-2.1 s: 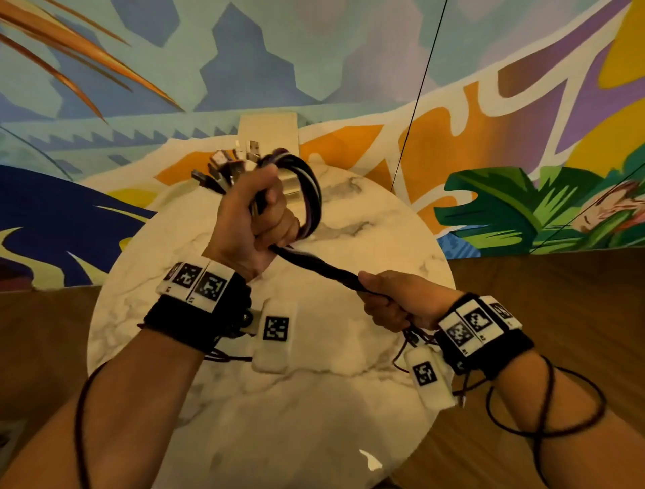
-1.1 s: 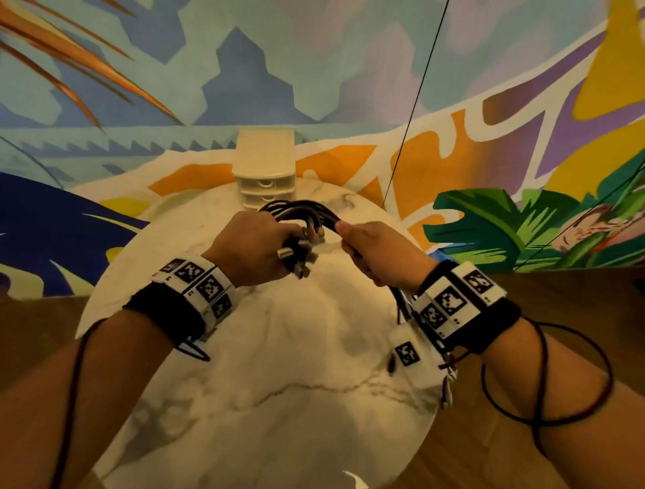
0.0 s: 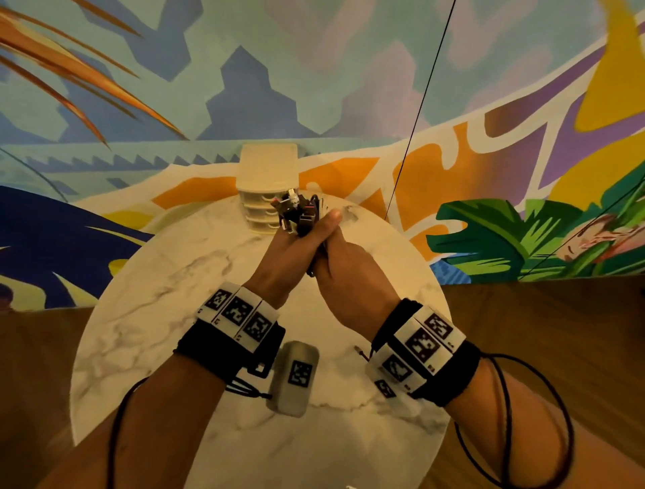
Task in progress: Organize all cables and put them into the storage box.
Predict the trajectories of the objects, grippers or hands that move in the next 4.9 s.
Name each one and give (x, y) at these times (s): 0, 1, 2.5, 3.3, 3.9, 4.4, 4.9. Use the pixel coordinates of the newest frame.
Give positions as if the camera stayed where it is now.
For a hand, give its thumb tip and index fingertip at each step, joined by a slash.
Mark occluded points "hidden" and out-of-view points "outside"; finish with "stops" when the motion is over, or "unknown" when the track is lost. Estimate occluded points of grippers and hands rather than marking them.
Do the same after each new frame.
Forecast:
bundle of black and white cables: (300, 216) (303, 227) (297, 214) (321, 288) (322, 258) (312, 271) (303, 274)
left hand: (342, 212)/(340, 210) (328, 240)/(324, 259) (290, 193)/(319, 187) (338, 318)/(336, 315) (331, 257)/(337, 257) (331, 260)/(344, 259) (311, 263)/(323, 267)
right hand: (312, 241)/(311, 224) (332, 222)/(322, 232) (294, 296)/(317, 307) (373, 288)/(385, 292) (345, 247)/(342, 268) (329, 268)/(324, 263) (319, 326)/(341, 236)

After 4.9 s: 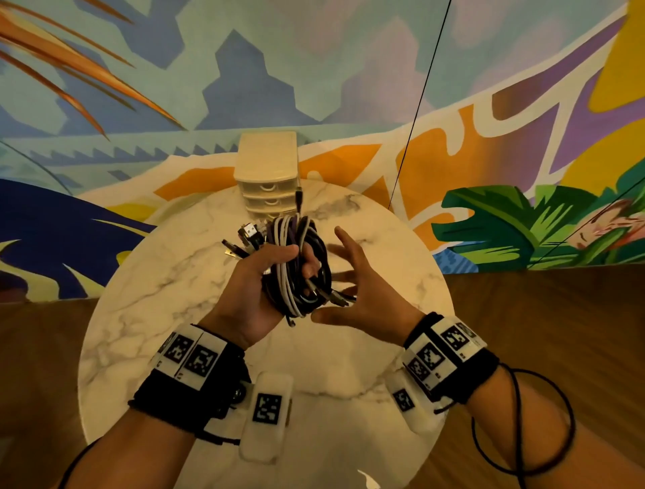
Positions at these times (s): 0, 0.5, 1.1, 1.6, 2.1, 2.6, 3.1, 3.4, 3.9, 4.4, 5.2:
bundle of black and white cables: (292, 264) (290, 266) (282, 260) (285, 265) (288, 256) (284, 253) (277, 251) (280, 246) (286, 236) (323, 297) (278, 239)
left hand: (301, 253)/(314, 257) (299, 265)/(312, 258) (280, 263)/(292, 254) (280, 254)/(298, 253) (282, 247)/(294, 245) (281, 247)/(290, 243) (275, 246)/(283, 244) (278, 246)/(286, 242) (284, 236)/(292, 235) (322, 331)/(324, 318) (302, 223)/(305, 248)
right hand: (311, 317)/(334, 226) (310, 283)/(315, 247) (315, 279)/(317, 263) (311, 280)/(305, 257) (311, 274)/(322, 234) (318, 262)/(312, 252) (308, 277)/(328, 274) (305, 276)/(324, 265) (299, 305)/(322, 315) (340, 279)/(359, 289) (297, 261)/(297, 296)

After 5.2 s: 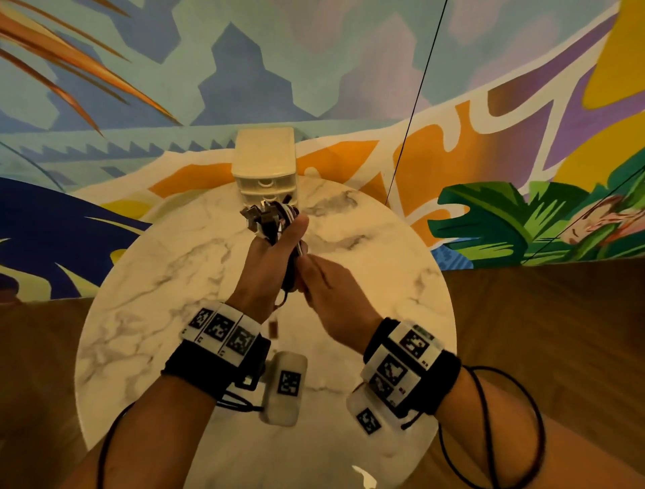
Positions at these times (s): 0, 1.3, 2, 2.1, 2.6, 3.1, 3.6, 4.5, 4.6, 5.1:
bundle of black and white cables: (280, 232) (302, 279) (272, 243) (267, 232) (266, 223) (270, 238) (265, 240) (240, 224) (231, 225) (240, 239)
left hand: (305, 216)/(307, 241) (316, 313)/(322, 297) (312, 256)/(299, 244) (298, 237)/(299, 237) (274, 207)/(290, 197) (268, 231)/(291, 212) (255, 226)/(289, 209) (254, 221)/(266, 208) (249, 221)/(256, 210) (271, 227)/(271, 236)
right hand: (300, 254)/(300, 289) (327, 248)/(342, 265) (304, 220)/(317, 261) (295, 240)/(304, 282) (281, 294)/(293, 322) (311, 278)/(306, 301) (299, 254)/(279, 267) (278, 286)/(277, 325) (282, 277)/(303, 312) (272, 275)/(287, 273)

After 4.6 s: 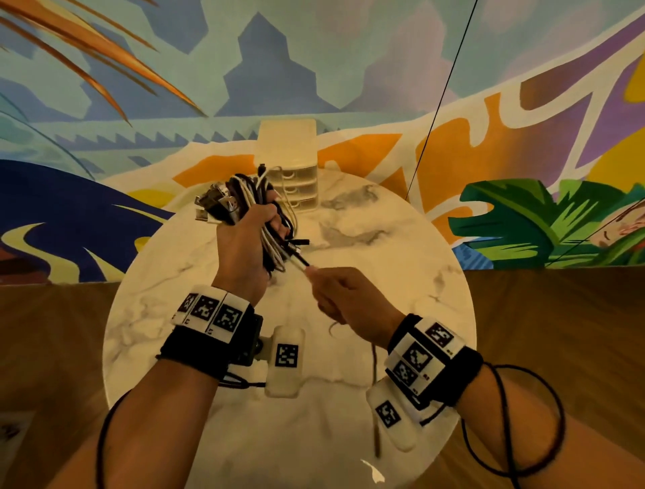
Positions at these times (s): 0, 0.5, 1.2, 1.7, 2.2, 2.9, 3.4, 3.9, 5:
bundle of black and white cables: (257, 214) (264, 228) (316, 215) (309, 216) (304, 234) (326, 273) (336, 288) (296, 237) (252, 183)
left hand: (274, 211)/(281, 200) (295, 218)/(295, 227) (357, 226)/(338, 200) (347, 225)/(332, 207) (340, 243)/(331, 227) (354, 310)/(351, 276) (358, 312)/(358, 289) (317, 261)/(313, 245) (276, 174)/(273, 161)
right hand: (305, 267)/(326, 302) (295, 265)/(310, 264) (312, 299)/(321, 285) (329, 286)/(322, 297) (321, 300)/(315, 296) (314, 245)/(316, 241) (303, 263)/(304, 262) (365, 138)/(366, 150) (335, 302)/(362, 325)

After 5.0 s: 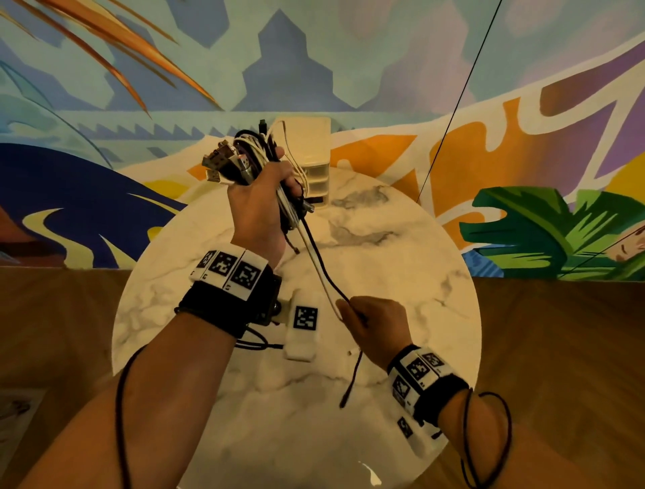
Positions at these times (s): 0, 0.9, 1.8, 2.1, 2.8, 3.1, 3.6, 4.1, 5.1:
bundle of black and white cables: (264, 176) (296, 189) (298, 244) (302, 247) (309, 267) (308, 270) (311, 267) (317, 278) (381, 283)
left hand: (288, 169)/(287, 156) (307, 183)/(326, 163) (313, 265)/(312, 267) (316, 239)/(328, 229) (305, 258)/(311, 270) (304, 259)/(313, 250) (308, 258)/(315, 250) (311, 264)/(314, 259) (384, 273)/(369, 277)
right hand: (340, 299)/(365, 323) (296, 283)/(316, 306) (348, 245)/(339, 265) (320, 254)/(307, 250) (314, 242)/(309, 249) (307, 273)/(305, 253) (305, 261)/(315, 243) (324, 273)/(334, 255) (396, 254)/(385, 232)

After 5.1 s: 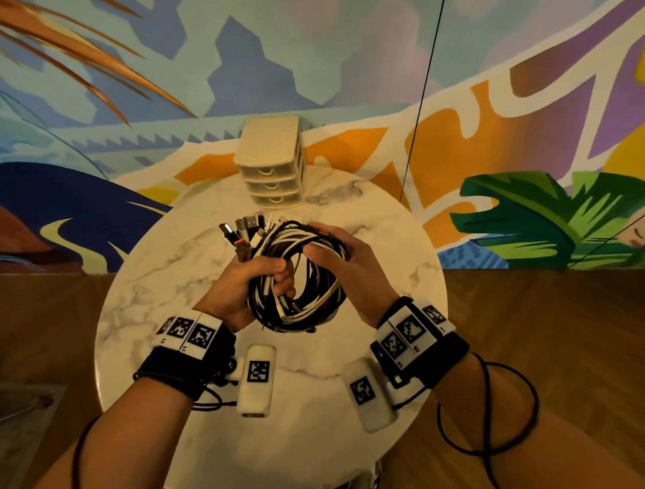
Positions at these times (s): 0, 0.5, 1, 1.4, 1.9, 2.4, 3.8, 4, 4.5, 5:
bundle of black and white cables: (294, 275) (293, 273) (262, 260) (249, 250) (240, 224) (238, 228) (260, 244) (258, 245) (250, 239) (210, 216)
left hand: (292, 265)/(281, 270) (285, 256)/(290, 256) (256, 244)/(261, 236) (244, 250)/(249, 237) (232, 222)/(236, 212) (229, 229)/(234, 218) (245, 239)/(251, 231) (246, 241)/(253, 231) (235, 234)/(241, 226) (204, 215)/(203, 207)
right hand: (306, 246)/(305, 226) (302, 243)/(297, 253) (269, 236)/(265, 242) (249, 228)/(252, 229) (284, 216)/(269, 242) (268, 217)/(246, 229) (261, 254)/(257, 260) (260, 258)/(252, 257) (280, 236)/(270, 238) (268, 225)/(269, 204)

